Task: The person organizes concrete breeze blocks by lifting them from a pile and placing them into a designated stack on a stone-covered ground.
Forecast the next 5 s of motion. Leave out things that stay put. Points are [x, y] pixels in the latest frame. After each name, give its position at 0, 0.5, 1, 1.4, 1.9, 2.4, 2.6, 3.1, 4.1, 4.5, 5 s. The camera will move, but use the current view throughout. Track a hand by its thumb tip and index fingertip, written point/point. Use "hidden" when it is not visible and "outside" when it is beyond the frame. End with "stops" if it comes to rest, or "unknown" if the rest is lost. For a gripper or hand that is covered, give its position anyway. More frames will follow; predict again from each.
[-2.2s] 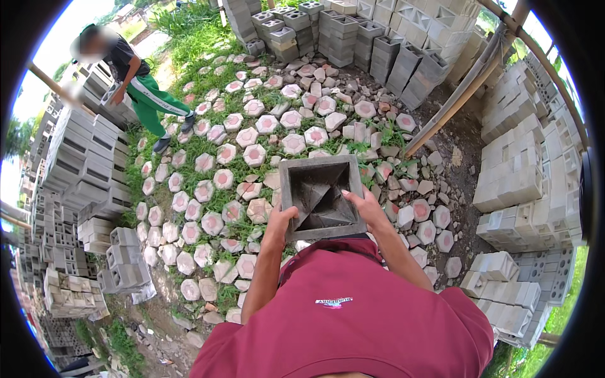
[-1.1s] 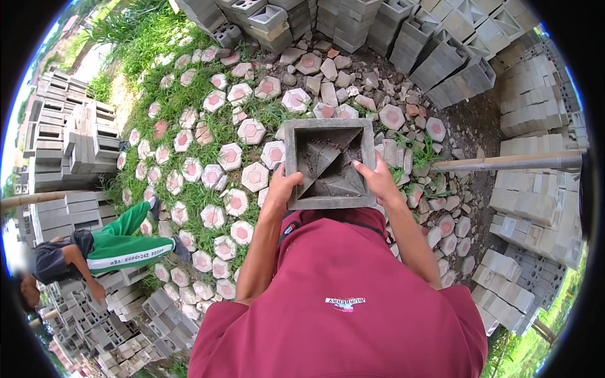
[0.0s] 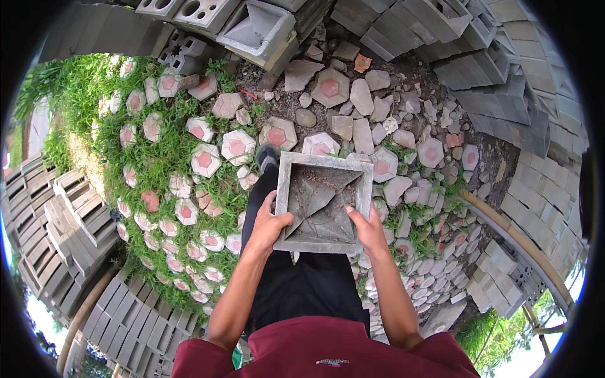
light gray concrete breeze block with triangular pattern: [322, 203] [312, 111] [331, 69] [341, 62] [339, 45] [334, 41] [339, 42] [335, 39] [336, 39] [335, 37] [344, 37]
left hand: [293, 217]/[286, 193] [290, 116]/[279, 100] [307, 75]/[298, 93] [321, 71]/[318, 77] [323, 52]/[321, 54] [316, 48]/[315, 50] [322, 49]/[320, 51] [320, 48]/[315, 53] [318, 47]/[318, 50] [320, 45]/[319, 48] [325, 44]/[321, 49]
right hand: [349, 208]/[354, 193] [334, 130]/[338, 129] [347, 87]/[351, 89] [356, 73]/[361, 74] [351, 57]/[358, 60] [346, 48]/[355, 51] [349, 51]/[358, 53] [347, 48]/[355, 50] [343, 57]/[355, 52] [344, 56]/[355, 53] [346, 53]/[359, 52]

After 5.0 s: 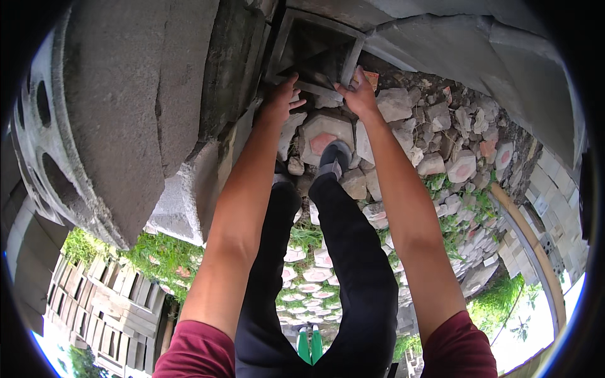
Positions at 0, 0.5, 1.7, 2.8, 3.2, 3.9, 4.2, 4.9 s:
light gray concrete breeze block with triangular pattern: [315, 55] [300, 55] [300, 55] hidden hidden hidden hidden hidden
left hand: [288, 79]/[284, 82] [296, 141]/[294, 132] [387, 354]/[393, 342] [439, 354]/[440, 346] [445, 349]/[444, 344] [447, 340]/[447, 336] [445, 337]/[445, 334] [441, 341]/[439, 339]
right hand: [327, 84]/[347, 67] [372, 149]/[374, 137] [385, 356]/[388, 348] [417, 371]/[417, 366] [429, 362]/[429, 358] [433, 355]/[430, 353] [432, 350]/[430, 348] [431, 349]/[430, 348]

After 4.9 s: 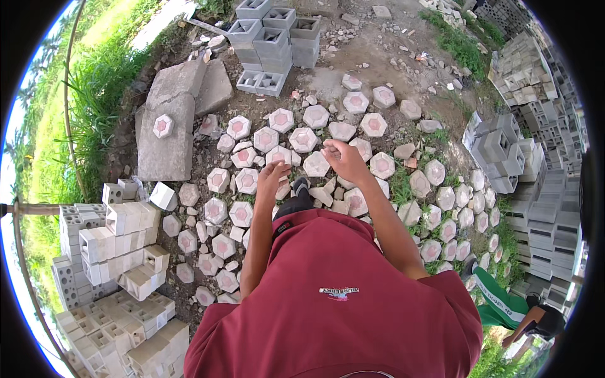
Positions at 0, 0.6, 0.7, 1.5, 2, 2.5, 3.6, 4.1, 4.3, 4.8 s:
dark gray concrete breeze block with triangular pattern: [305, 30] [305, 30] [305, 30] [305, 30] [305, 30] [305, 30] [310, 26] [327, 5] [329, 1] outside
left hand: [281, 163]/[285, 162] [303, 75]/[308, 78] [308, 71]/[312, 74] [318, 13]/[319, 16] outside [299, 21]/[298, 26] [313, 32]/[303, 38] [335, 8]/[327, 16] [339, 5]/[333, 12] [372, 7]/[362, 11]
right hand: [325, 153]/[327, 144] [347, 82]/[346, 84] [347, 72]/[346, 74] [341, 7]/[340, 9] outside [316, 9]/[312, 7] [307, 20]/[306, 22] outside/[318, 3] outside outside

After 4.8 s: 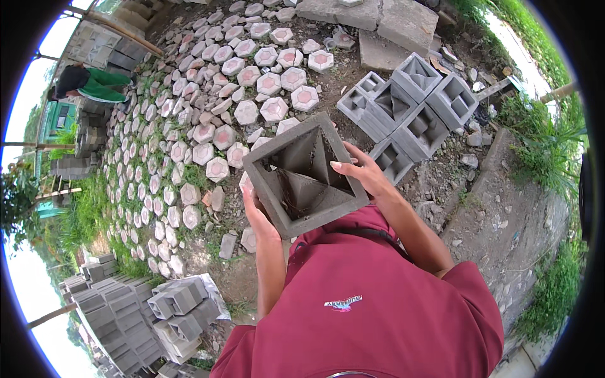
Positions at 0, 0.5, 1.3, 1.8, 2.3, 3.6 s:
dark gray concrete breeze block with triangular pattern: [305, 176] [250, 135] [203, 113] [151, 145] [125, 135] [87, 145]
left hand: [241, 189]/[263, 179] [199, 169]/[214, 155] [174, 157]/[190, 150] [140, 178]/[152, 171] [112, 157]/[122, 157] [86, 157]/[88, 164]
right hand: [337, 165]/[339, 144] [275, 87]/[275, 94] [198, 77]/[209, 82] [143, 119]/[157, 118] [121, 111]/[132, 113] [85, 133]/[90, 132]

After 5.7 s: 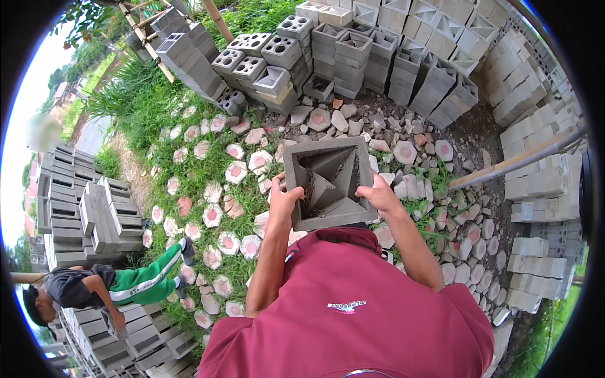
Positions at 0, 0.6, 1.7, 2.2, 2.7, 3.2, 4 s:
dark gray concrete breeze block with triangular pattern: [330, 182] [333, 107] [318, 82] [318, 85] stops
left hand: [303, 192]/[291, 174] [314, 115]/[305, 112] [306, 84]/[302, 84] [306, 85]/[302, 83] [310, 85]/[307, 82] [308, 83]/[305, 81] [309, 89]/[309, 91]
right hand: [358, 190]/[353, 167] [354, 106]/[351, 99] [328, 87]/[333, 85] [323, 93]/[329, 96] [328, 96]/[335, 96] [325, 93]/[330, 92] [325, 98]/[328, 101]

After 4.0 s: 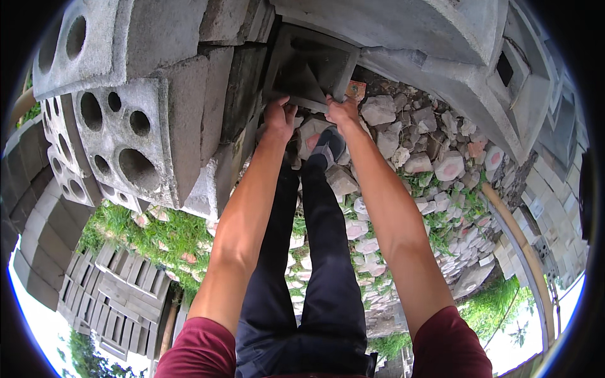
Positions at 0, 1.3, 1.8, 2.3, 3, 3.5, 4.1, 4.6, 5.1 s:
dark gray concrete breeze block with triangular pattern: [311, 69] [321, 89] [321, 89] hidden hidden hidden hidden hidden hidden
left hand: [285, 95]/[283, 90] [364, 246]/[366, 234] [389, 337]/[392, 331] [403, 338]/[404, 333] [417, 352]/[417, 349] [426, 350]/[425, 348] [440, 347]/[440, 345] [444, 341]/[443, 340] [448, 337]/[447, 335]
right hand: [326, 96]/[333, 96] [385, 261]/[386, 251] [371, 345]/[369, 341] [377, 349]/[374, 347] [399, 359]/[398, 357] [414, 358]/[413, 355] [427, 353]/[427, 351] [429, 346]/[428, 345] [438, 341]/[438, 340]

